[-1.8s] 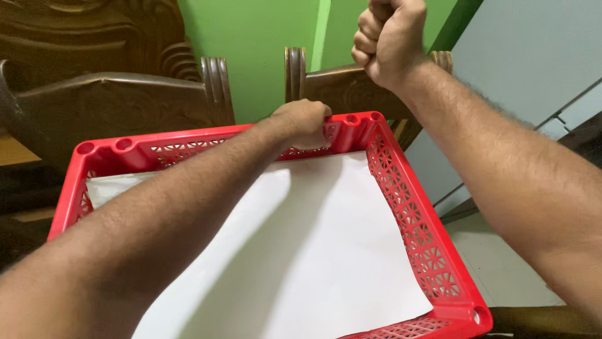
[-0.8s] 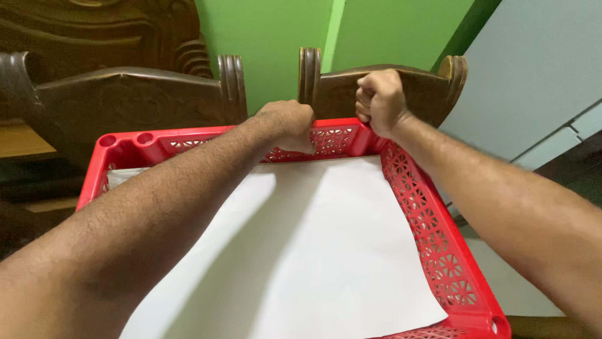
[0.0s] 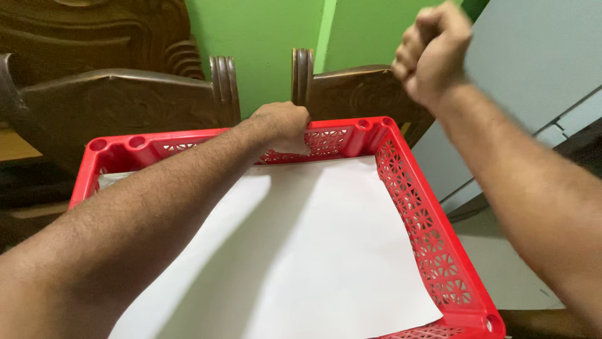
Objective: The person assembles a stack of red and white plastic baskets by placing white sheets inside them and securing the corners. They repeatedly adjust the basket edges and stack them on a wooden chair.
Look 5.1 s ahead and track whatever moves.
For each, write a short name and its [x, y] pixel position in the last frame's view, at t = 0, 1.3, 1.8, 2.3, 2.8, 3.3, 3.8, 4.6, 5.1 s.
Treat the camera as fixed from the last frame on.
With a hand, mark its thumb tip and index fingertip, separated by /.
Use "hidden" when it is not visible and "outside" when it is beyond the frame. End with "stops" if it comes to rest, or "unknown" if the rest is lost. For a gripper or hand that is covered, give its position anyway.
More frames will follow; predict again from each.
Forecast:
red plastic basket rack lined with white sheets: [277, 240] [280, 240] [282, 244] [277, 248] [284, 245] [285, 244] [285, 253] [278, 265] [284, 262]
left hand: [302, 154]/[298, 138] [300, 151]/[298, 139] [302, 151]/[298, 138] [304, 153]/[300, 140] [308, 155]/[300, 136] [286, 152]/[278, 110] [118, 139]/[138, 158] [105, 160]/[138, 160] [115, 161]/[138, 153]
right hand: [430, 18]/[442, 47] [407, 48]/[418, 72] [379, 23]/[394, 48] outside/[401, 28] [375, 61]/[393, 79] [364, 67]/[387, 79] [249, 97]/[274, 106] [91, 54]/[129, 76] [9, 29]/[57, 67]

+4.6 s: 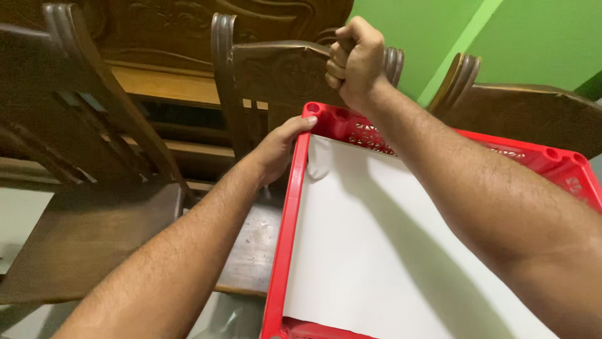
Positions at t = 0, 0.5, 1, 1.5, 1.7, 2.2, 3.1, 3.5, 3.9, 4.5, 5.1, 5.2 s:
red plastic basket rack lined with white sheets: [437, 259] [437, 258] [435, 253] [431, 251] [431, 256] [425, 257] [426, 252] [422, 254] [422, 252] [423, 240] [431, 263] [441, 280]
left hand: [311, 117]/[324, 125] [309, 121]/[314, 118] [308, 118]/[310, 116] [307, 119]/[309, 118] [306, 122]/[309, 120] [307, 121]/[309, 122] [309, 120]/[309, 120] [306, 124]/[310, 120] [306, 113]/[319, 123] [308, 110]/[320, 115] [295, 122]/[289, 130] [275, 139]/[273, 145]
right hand: [341, 24]/[361, 50] outside/[335, 31] [312, 38]/[330, 63] [319, 38]/[339, 61] outside/[365, 19] outside/[364, 29] [304, 7]/[320, 38] outside/[337, 21] [336, 114]/[345, 125] [332, 118]/[340, 132] [321, 265]/[319, 251] [321, 296]/[319, 274]

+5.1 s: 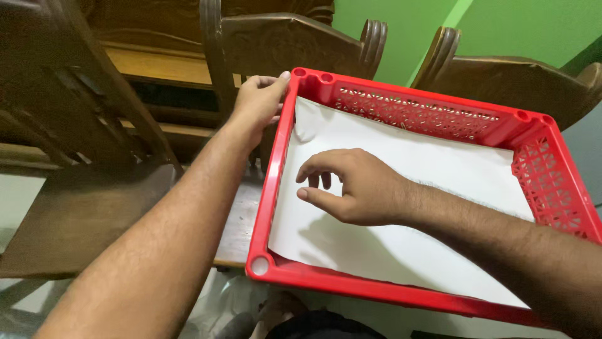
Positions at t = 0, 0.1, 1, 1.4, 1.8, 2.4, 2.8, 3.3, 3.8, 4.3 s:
red plastic basket rack lined with white sheets: [409, 193] [415, 203] [434, 228] [433, 229] [432, 221] [455, 249] [438, 236] [424, 223] [419, 216] [417, 240]
left hand: [288, 73]/[283, 84] [269, 88]/[268, 98] [309, 288]/[274, 253] [315, 287]/[292, 254] [331, 300]/[301, 267] [335, 289]/[298, 243] [328, 265]/[276, 203] [299, 268]/[278, 221] [298, 262]/[278, 227] [290, 266]/[266, 228]
right hand: [308, 193]/[307, 184] [307, 217]/[307, 204] [588, 308]/outside [594, 297]/outside [597, 263]/outside outside [428, 292]/[460, 312] [235, 261]/[278, 265] [248, 252]/[294, 257] [243, 247]/[278, 261]

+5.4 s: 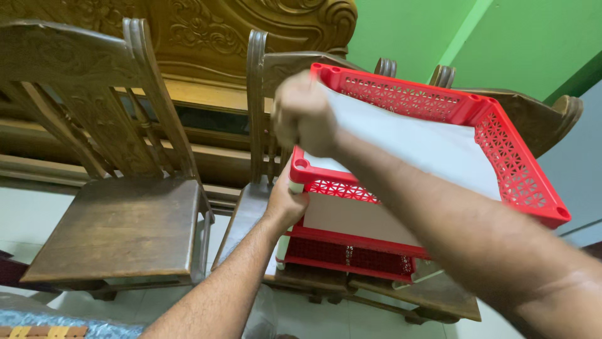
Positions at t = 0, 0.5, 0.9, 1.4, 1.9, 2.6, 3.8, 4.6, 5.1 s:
red plastic basket rack lined with white sheets: [404, 160] [408, 163] [410, 163] [410, 162] [408, 164] [413, 161] [387, 153] [381, 156] [380, 156]
left hand: [308, 191]/[307, 161] [306, 193]/[303, 154] [308, 194]/[309, 155] [308, 194]/[311, 160] [313, 187]/[312, 174] [303, 167]/[294, 164] outside/[596, 178] outside outside
right hand: [282, 111]/[301, 123] [287, 113]/[311, 119] [295, 82]/[315, 96] [301, 89]/[325, 99] [300, 182]/[320, 192] [516, 223]/[501, 250] [492, 240]/[490, 238] [488, 240]/[485, 242] [488, 239]/[485, 240]

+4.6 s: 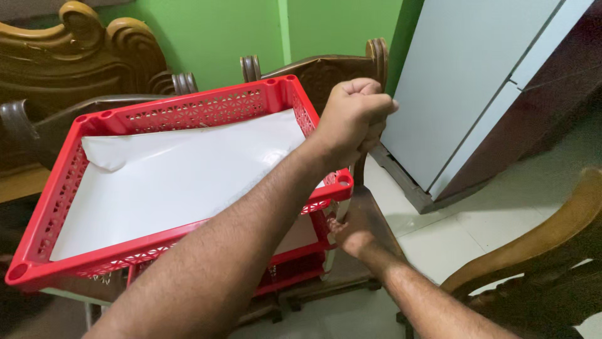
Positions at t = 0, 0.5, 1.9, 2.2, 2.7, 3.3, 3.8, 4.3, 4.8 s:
red plastic basket rack lined with white sheets: [188, 186] [188, 186] [189, 184] [186, 182] [182, 179] [183, 185] [184, 181] [172, 183] [177, 185]
left hand: [393, 117]/[356, 118] [394, 125]/[360, 124] [391, 122]/[359, 122] [392, 118]/[357, 119] [350, 143]/[327, 149] [334, 182]/[332, 180] [338, 182]/[324, 178] [278, 216]/[263, 201] [265, 208]/[262, 208]
right hand: [330, 217]/[332, 219] [331, 216]/[332, 217] [330, 214]/[331, 213] [330, 214]/[331, 212] [326, 211]/[324, 202] [337, 169]/[320, 172] [337, 168]/[326, 168] [364, 91]/[397, 101] [338, 129]/[360, 125]

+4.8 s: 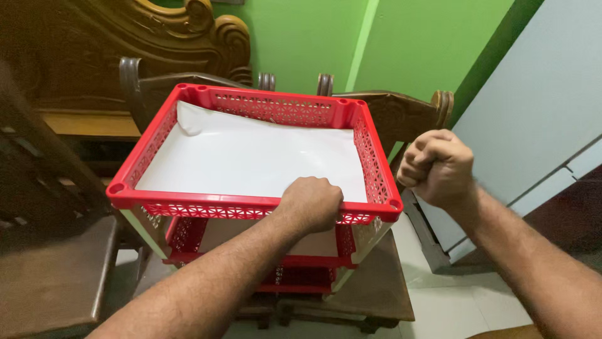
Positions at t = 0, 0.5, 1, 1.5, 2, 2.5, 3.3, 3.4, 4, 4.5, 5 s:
red plastic basket rack lined with white sheets: [262, 168] [260, 173] [259, 172] [263, 174] [264, 175] [260, 174] [262, 174] [261, 174] [262, 175] [261, 175] [275, 169]
left hand: [328, 210]/[324, 211] [329, 214]/[327, 211] [328, 215]/[327, 212] [331, 217]/[328, 212] [330, 216]/[328, 213] [333, 219]/[327, 212] [334, 220]/[327, 214] [335, 222]/[327, 214] [331, 218]/[327, 215] [342, 219]/[334, 191] [183, 158]/[169, 172]
right hand: [423, 159]/[444, 161] [438, 141]/[459, 142] [416, 166]/[436, 167] [430, 150]/[449, 151] [423, 159]/[442, 160] [411, 174]/[431, 175] [393, 183]/[411, 186] [392, 186]/[411, 186] [405, 178]/[426, 181] [424, 172]/[437, 189] [400, 173]/[378, 193]

